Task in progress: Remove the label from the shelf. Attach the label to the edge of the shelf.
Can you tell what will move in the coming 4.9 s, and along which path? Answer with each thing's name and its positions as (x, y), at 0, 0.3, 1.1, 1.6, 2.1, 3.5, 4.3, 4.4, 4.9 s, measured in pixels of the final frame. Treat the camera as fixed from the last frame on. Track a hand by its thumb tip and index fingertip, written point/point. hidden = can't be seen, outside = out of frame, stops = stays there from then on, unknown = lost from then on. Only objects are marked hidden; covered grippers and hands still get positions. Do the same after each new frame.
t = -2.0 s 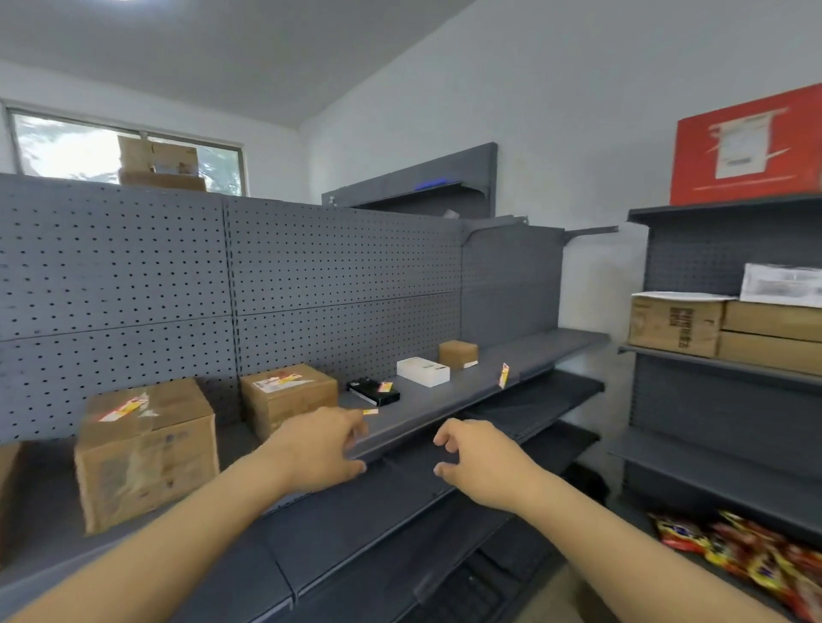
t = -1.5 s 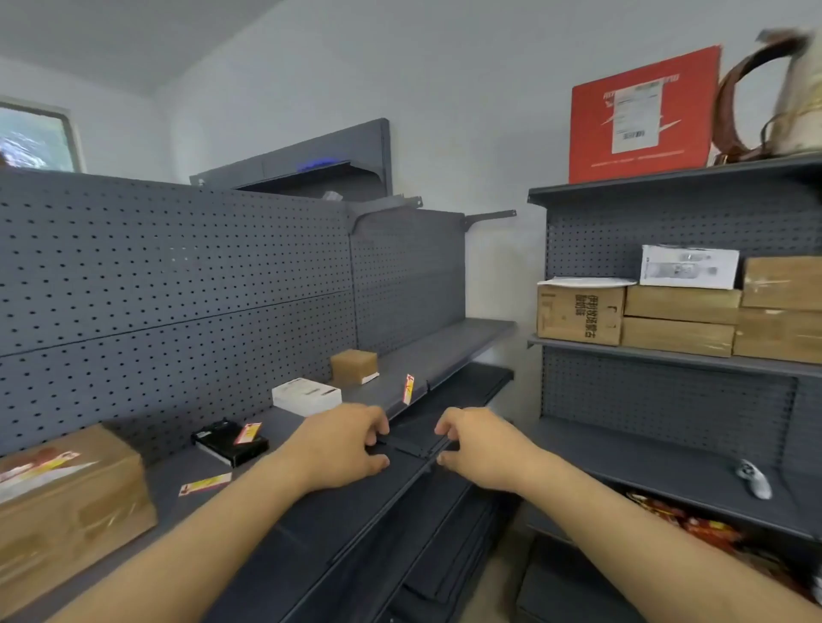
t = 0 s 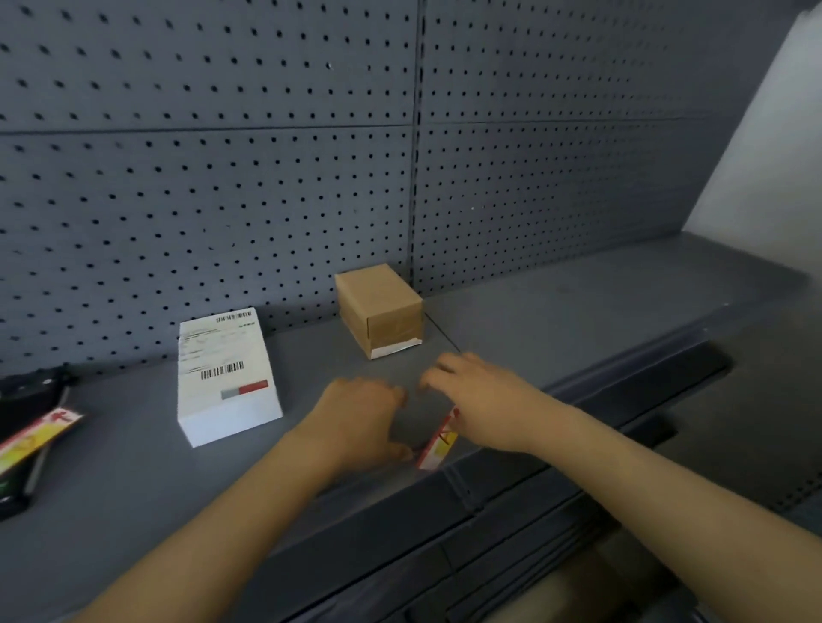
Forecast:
red and yellow label marked A: (439, 442) (439, 446) outside hidden hidden hidden hidden hidden hidden
left hand: (416, 443)/(404, 401) (406, 431)/(396, 388) outside unknown
right hand: (452, 412)/(423, 387) (444, 416)/(431, 427) outside unknown

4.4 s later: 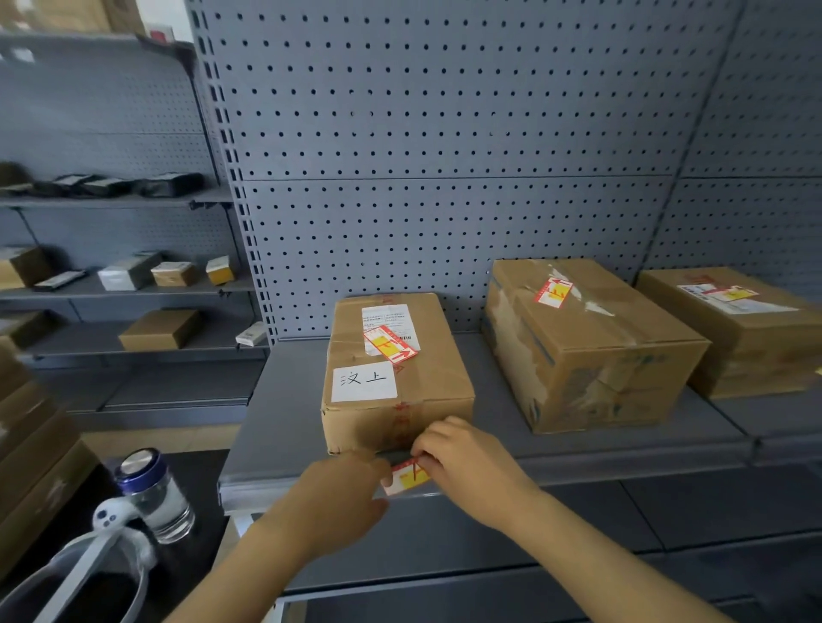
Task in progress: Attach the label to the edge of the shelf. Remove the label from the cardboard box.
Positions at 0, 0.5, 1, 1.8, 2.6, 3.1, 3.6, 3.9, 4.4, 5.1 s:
red and yellow label marked B: (731, 293) (731, 293) (731, 293) (731, 293) (722, 295) (722, 296) (770, 277) outside outside (721, 577)
left hand: (396, 492)/(404, 471) (522, 466)/(519, 459) outside outside (719, 269)/(705, 259) (727, 274)/(708, 260) (777, 267)/(765, 256) outside (812, 593)/(805, 553) (647, 541)/(642, 505)
right hand: (418, 447)/(409, 447) (559, 483)/(545, 459) outside outside (747, 287)/(725, 277) (746, 297)/(734, 278) (789, 270)/(783, 267) outside outside (764, 600)/(760, 588)

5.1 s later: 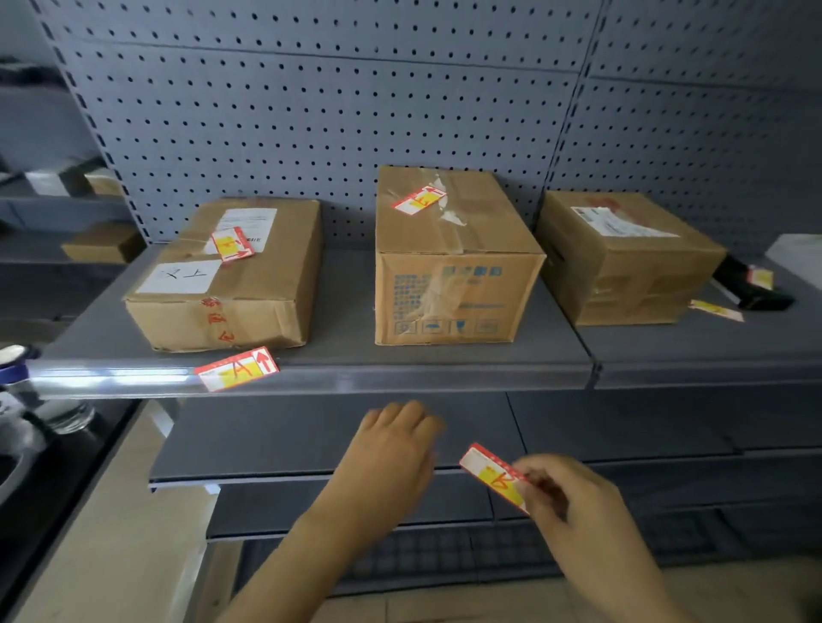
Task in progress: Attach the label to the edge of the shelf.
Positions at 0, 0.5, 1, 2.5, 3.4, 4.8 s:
red and yellow label marked B: (497, 477) (481, 353) (475, 352) (457, 373) (439, 368) hidden
left hand: (434, 442)/(446, 412) (435, 391)/(452, 357) (428, 387)/(443, 360) (432, 396)/(445, 364) (415, 414)/(398, 387) outside
right hand: (518, 495)/(508, 483) (502, 354)/(490, 349) (495, 347)/(481, 344) (470, 361)/(460, 360) (425, 360)/(418, 349) outside

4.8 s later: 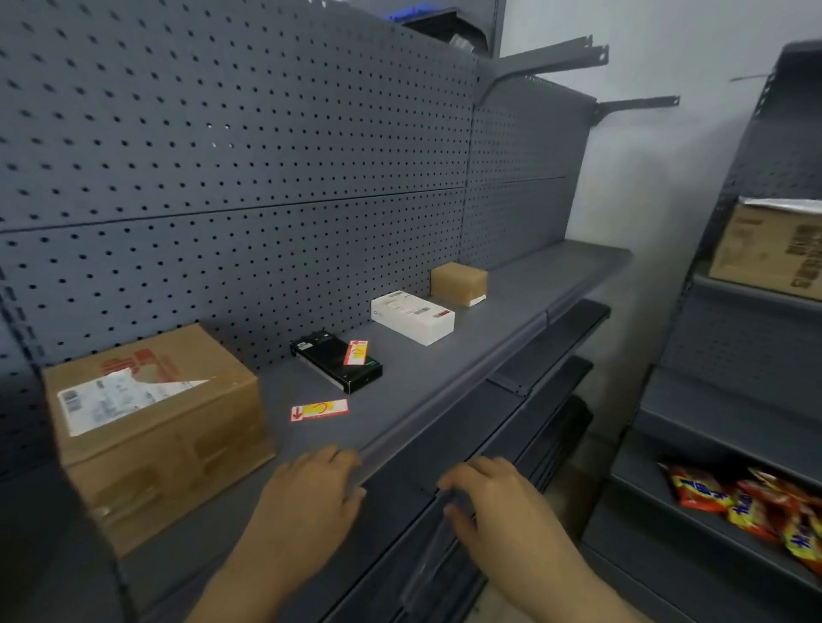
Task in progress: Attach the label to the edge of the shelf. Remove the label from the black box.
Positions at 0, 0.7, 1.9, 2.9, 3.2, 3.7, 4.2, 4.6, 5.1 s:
red and yellow label marked C: (319, 410) (319, 410) (304, 411) (309, 428) (292, 468) (254, 498) (246, 538) (272, 527) (237, 543)
left hand: (371, 475)/(372, 447) (367, 394)/(362, 383) (315, 404)/(308, 396) (284, 462)/(274, 454) (259, 518)/(258, 498) (260, 550)/(262, 530) (268, 559)/(265, 524) (272, 515)/(267, 493) (359, 412)/(351, 397)
right hand: (440, 495)/(427, 467) (388, 393)/(380, 382) (319, 400)/(306, 400) (319, 413)/(310, 427) (310, 461)/(306, 442) (280, 490)/(276, 488) (261, 514)/(253, 516) (282, 487)/(269, 487) (386, 405)/(367, 400)

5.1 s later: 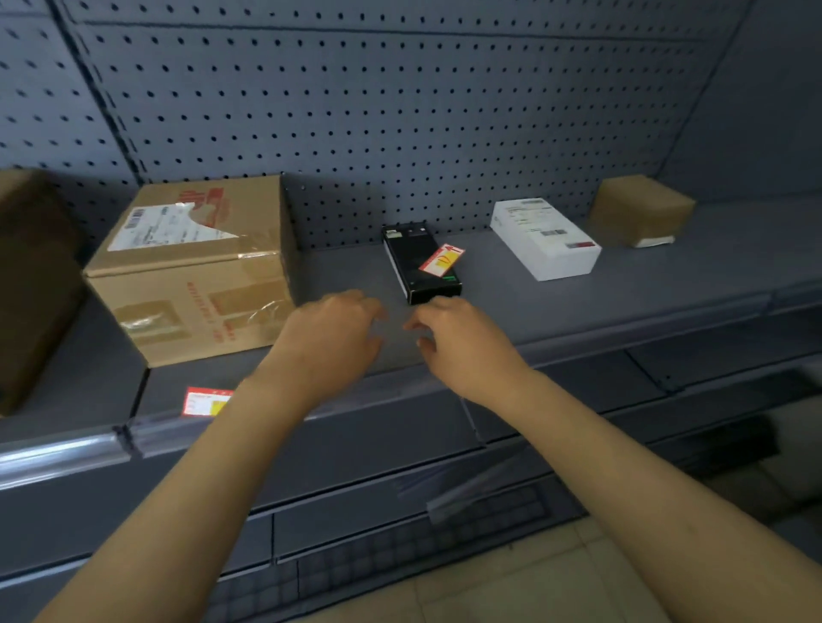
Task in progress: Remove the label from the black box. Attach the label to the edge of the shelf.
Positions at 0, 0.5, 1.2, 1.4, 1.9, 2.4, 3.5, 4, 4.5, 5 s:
red and yellow label marked D: (442, 259) (442, 259) (427, 260) (424, 259) (425, 252) (437, 248) (485, 308) (481, 328) (483, 331) (484, 339)
left hand: (382, 332)/(385, 310) (448, 273)/(445, 257) (412, 239)/(406, 226) (410, 234)/(404, 223) (405, 234)/(397, 225) (413, 246)/(408, 229) (462, 359)/(465, 347) (452, 375)/(461, 357) (454, 367)/(460, 352) (448, 369)/(456, 355)
right hand: (424, 337)/(406, 322) (487, 268)/(465, 260) (435, 255)/(417, 251) (428, 259)/(415, 246) (425, 257)/(419, 243) (442, 241)/(431, 240) (482, 306)/(480, 301) (483, 329)/(484, 322) (482, 329)/(481, 324) (480, 336)/(477, 330)

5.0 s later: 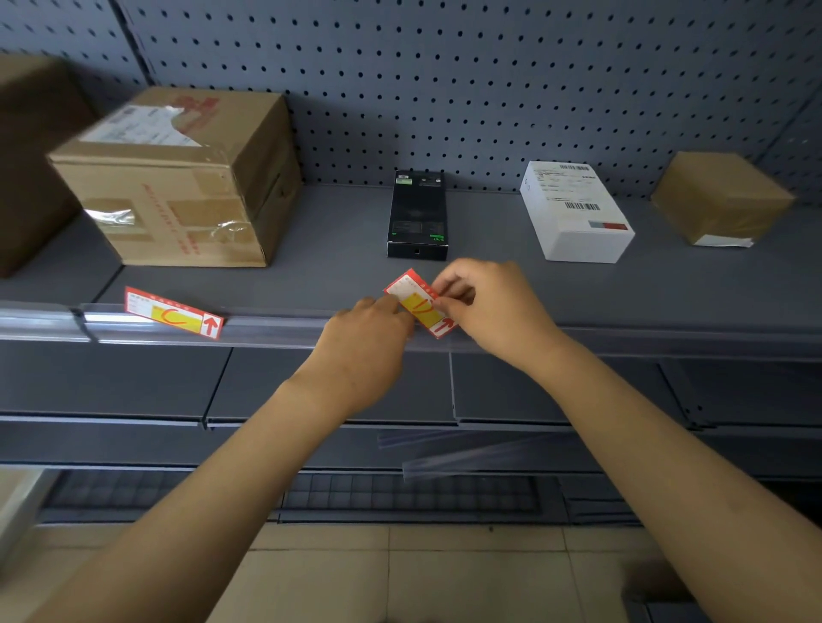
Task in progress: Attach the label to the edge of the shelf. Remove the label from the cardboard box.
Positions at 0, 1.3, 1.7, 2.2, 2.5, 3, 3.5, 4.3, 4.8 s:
red and yellow label marked D: (423, 303) (418, 321) stops
left hand: (391, 329)/(410, 317) (101, 403)/(101, 362) outside outside outside outside outside outside outside
right hand: (435, 301)/(432, 294) (146, 396)/(144, 360) outside outside outside outside outside outside outside

